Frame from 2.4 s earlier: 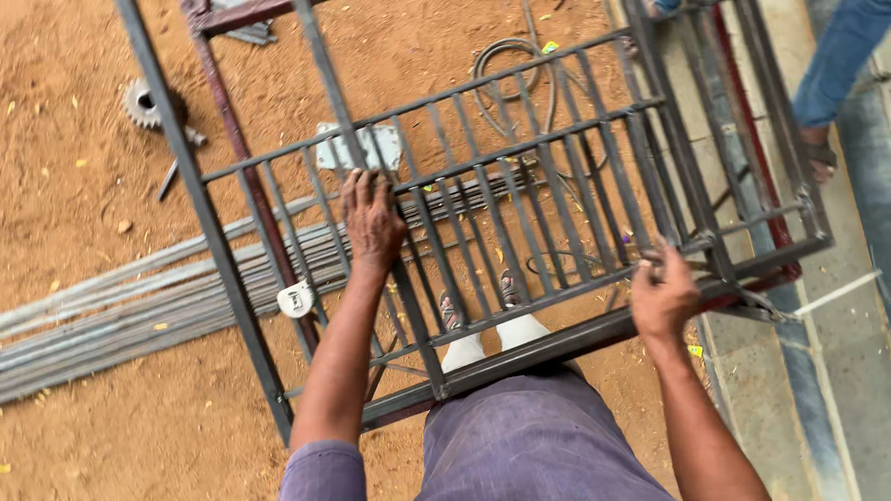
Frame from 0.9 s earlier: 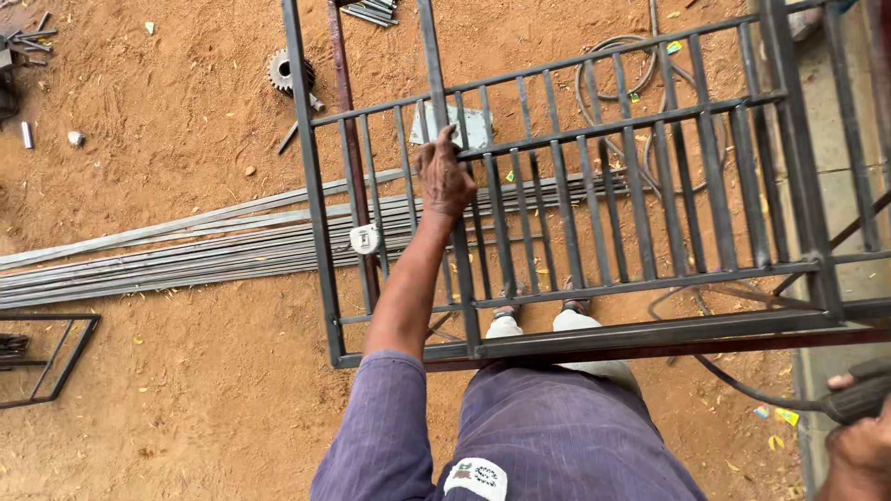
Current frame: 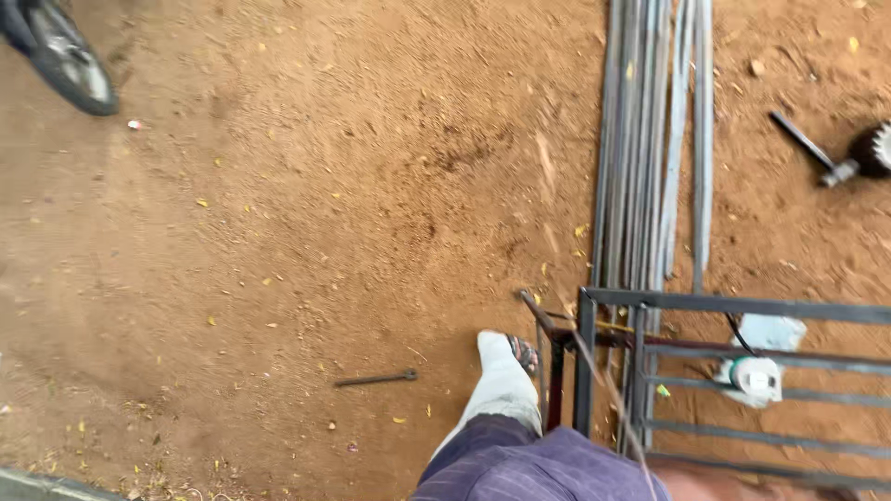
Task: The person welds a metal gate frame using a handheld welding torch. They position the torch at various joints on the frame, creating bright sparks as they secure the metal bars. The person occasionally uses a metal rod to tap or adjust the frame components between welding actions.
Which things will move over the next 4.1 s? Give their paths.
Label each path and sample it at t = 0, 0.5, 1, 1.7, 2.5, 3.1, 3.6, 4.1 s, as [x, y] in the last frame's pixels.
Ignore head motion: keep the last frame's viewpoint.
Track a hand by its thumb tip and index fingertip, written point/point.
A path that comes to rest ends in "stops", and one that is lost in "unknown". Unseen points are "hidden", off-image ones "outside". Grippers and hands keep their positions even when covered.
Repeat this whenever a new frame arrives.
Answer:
left hand: [782, 366]/[844, 363] [882, 432]/outside [878, 450]/outside [867, 438]/outside [864, 440]/outside [864, 441]/outside [868, 447]/outside [872, 440]/outside

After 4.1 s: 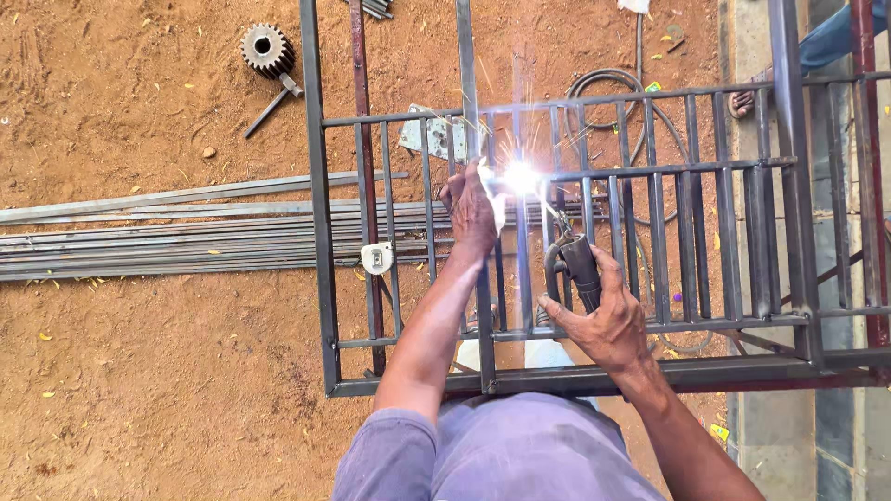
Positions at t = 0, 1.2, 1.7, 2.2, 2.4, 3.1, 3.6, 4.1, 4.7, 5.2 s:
black welding torch (electrode holder with rod): [579, 269] [622, 282] [677, 302] [751, 343] [758, 349] [741, 345] [740, 342] [744, 344] [770, 331] [788, 325]
left hand: [500, 195]/[481, 157] [495, 191]/[479, 150] [510, 186]/[491, 145] [501, 176]/[494, 144] [514, 174]/[506, 141] [529, 175]/[514, 173] [517, 175]/[511, 165] [492, 161]/[492, 155] [485, 200]/[468, 209] [474, 226]/[462, 236]
right hand: [544, 306]/[593, 249] [576, 307]/[635, 263] [625, 320]/[692, 287] [694, 343]/[761, 326] [701, 347]/[767, 336] [687, 349]/[749, 330] [685, 348]/[750, 327] [691, 347]/[752, 330] [718, 340]/[779, 314] [735, 336]/[793, 306]

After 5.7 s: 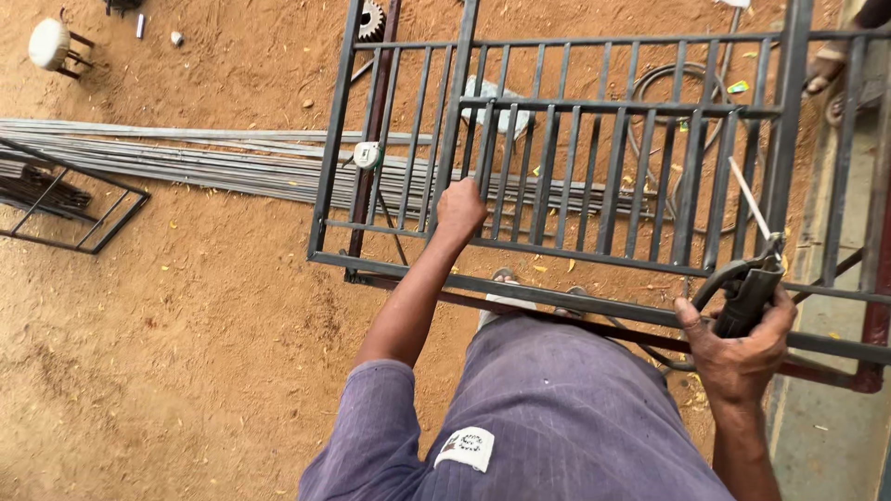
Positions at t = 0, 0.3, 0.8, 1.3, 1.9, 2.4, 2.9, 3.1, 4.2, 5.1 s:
black welding torch (electrode holder with rod): [748, 298] [729, 312] [656, 346] [630, 349] [642, 308] [593, 192] [540, 155] [533, 154] [527, 160] [530, 162]
left hand: [473, 201]/[472, 199] [477, 191]/[472, 186] [523, 165]/[518, 172] [522, 164]/[517, 176] [524, 169]/[511, 184] [511, 164]/[507, 177] [504, 155]/[499, 165] stops
right hand: [681, 303]/[760, 288] [661, 313]/[736, 303] [593, 347]/[675, 332] [572, 352]/[651, 335] [580, 325]/[663, 289] [542, 228]/[600, 168] [506, 192]/[554, 131] [500, 192]/[546, 130] [498, 201]/[540, 137] [502, 204]/[542, 140]

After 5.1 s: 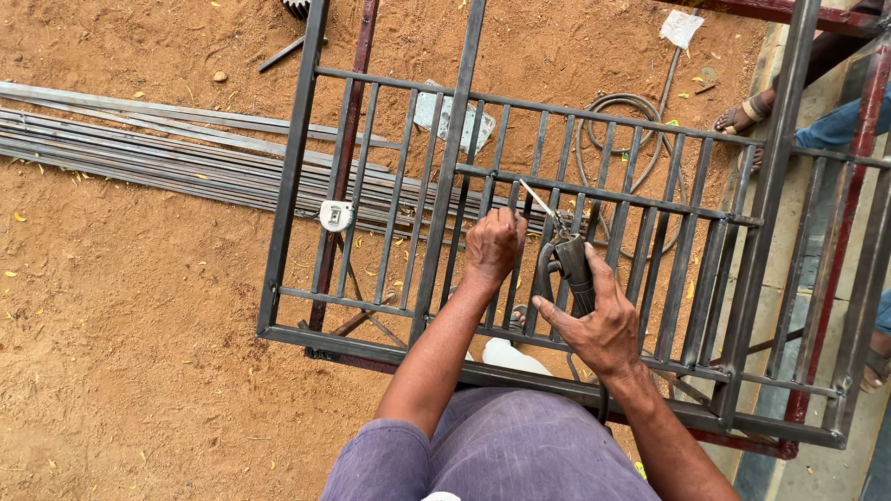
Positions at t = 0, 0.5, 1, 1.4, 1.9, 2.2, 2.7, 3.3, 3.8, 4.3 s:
black welding torch (electrode holder with rod): [572, 270] [571, 271] [568, 270] [569, 273] [597, 277] [630, 285] [733, 325] [708, 398] [742, 465] outside
left hand: [517, 217]/[508, 225] [519, 217]/[508, 223] [517, 215]/[507, 222] [517, 217]/[507, 220] [518, 217]/[507, 224] [517, 218]/[507, 223] [506, 271]/[501, 267] [495, 259]/[499, 256] [511, 275]/[500, 260] [517, 282]/[516, 279]
right hand: [536, 307]/[587, 248] [536, 308]/[587, 250] [535, 307]/[585, 250] [534, 307]/[585, 250] [556, 308]/[615, 252] [583, 309]/[648, 258] [674, 336]/[748, 306] [657, 408]/[725, 377] [680, 461]/[760, 456] [590, 500]/[671, 495]

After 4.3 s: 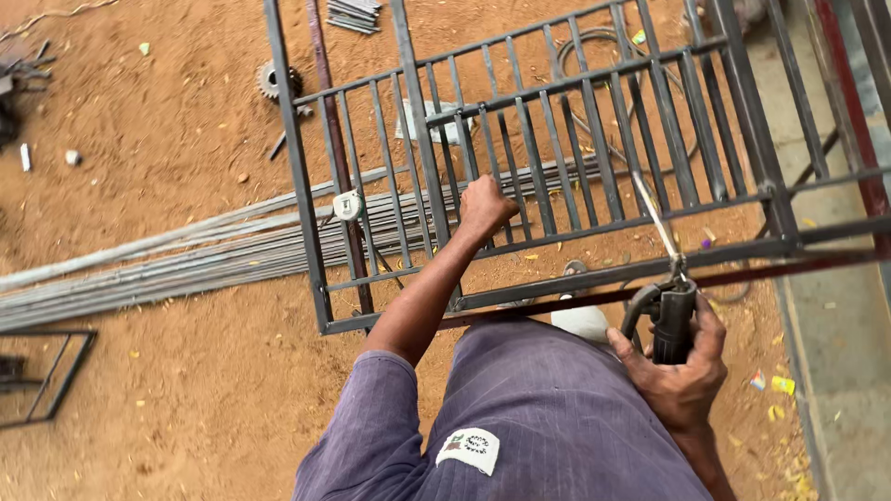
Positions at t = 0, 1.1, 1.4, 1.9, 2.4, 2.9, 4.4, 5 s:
black welding torch (electrode holder with rod): [672, 320] [573, 358] [569, 355] [561, 348] [557, 341] [555, 342] [550, 343] [574, 350]
left hand: [500, 207]/[499, 205] [500, 192]/[483, 196] [508, 199]/[491, 192] [502, 211]/[494, 190] [496, 213]/[491, 192] [497, 215]/[492, 191] [506, 176]/[505, 176] [502, 202]/[479, 191]
right hand: [617, 337]/[693, 295] [537, 394]/[590, 336] [535, 391]/[584, 330] [528, 381]/[575, 321] [526, 376]/[569, 314] [525, 376]/[569, 316] [520, 376]/[567, 312] [534, 372]/[594, 325]

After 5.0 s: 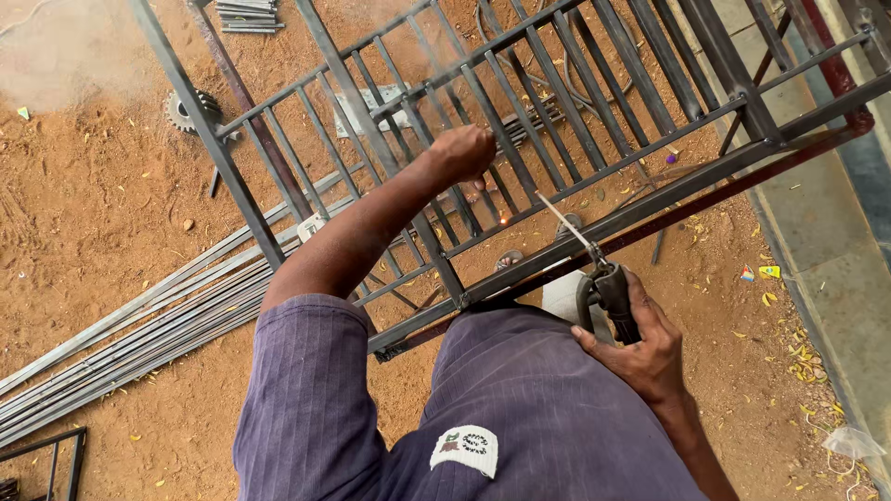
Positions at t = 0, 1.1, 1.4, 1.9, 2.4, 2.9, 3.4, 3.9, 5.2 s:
black welding torch (electrode holder with rod): [613, 298] [662, 253] [666, 243] [690, 219] [685, 218] [672, 211] [688, 206] [882, 165] [842, 190]
left hand: [494, 166]/[467, 162] [473, 192]/[478, 193] [463, 178]/[475, 176] [442, 145]/[437, 146] [450, 164]/[455, 170] [478, 198]/[479, 197] [485, 202]/[479, 198] [472, 214]/[465, 214] [501, 203]/[489, 201]
right hand: [576, 331]/[628, 266] [615, 289]/[665, 216] [622, 282]/[674, 204] [639, 264]/[682, 180] [638, 260]/[672, 172] [630, 256]/[654, 169] [643, 250]/[670, 170] [790, 173]/[859, 167] [717, 184]/[756, 158]

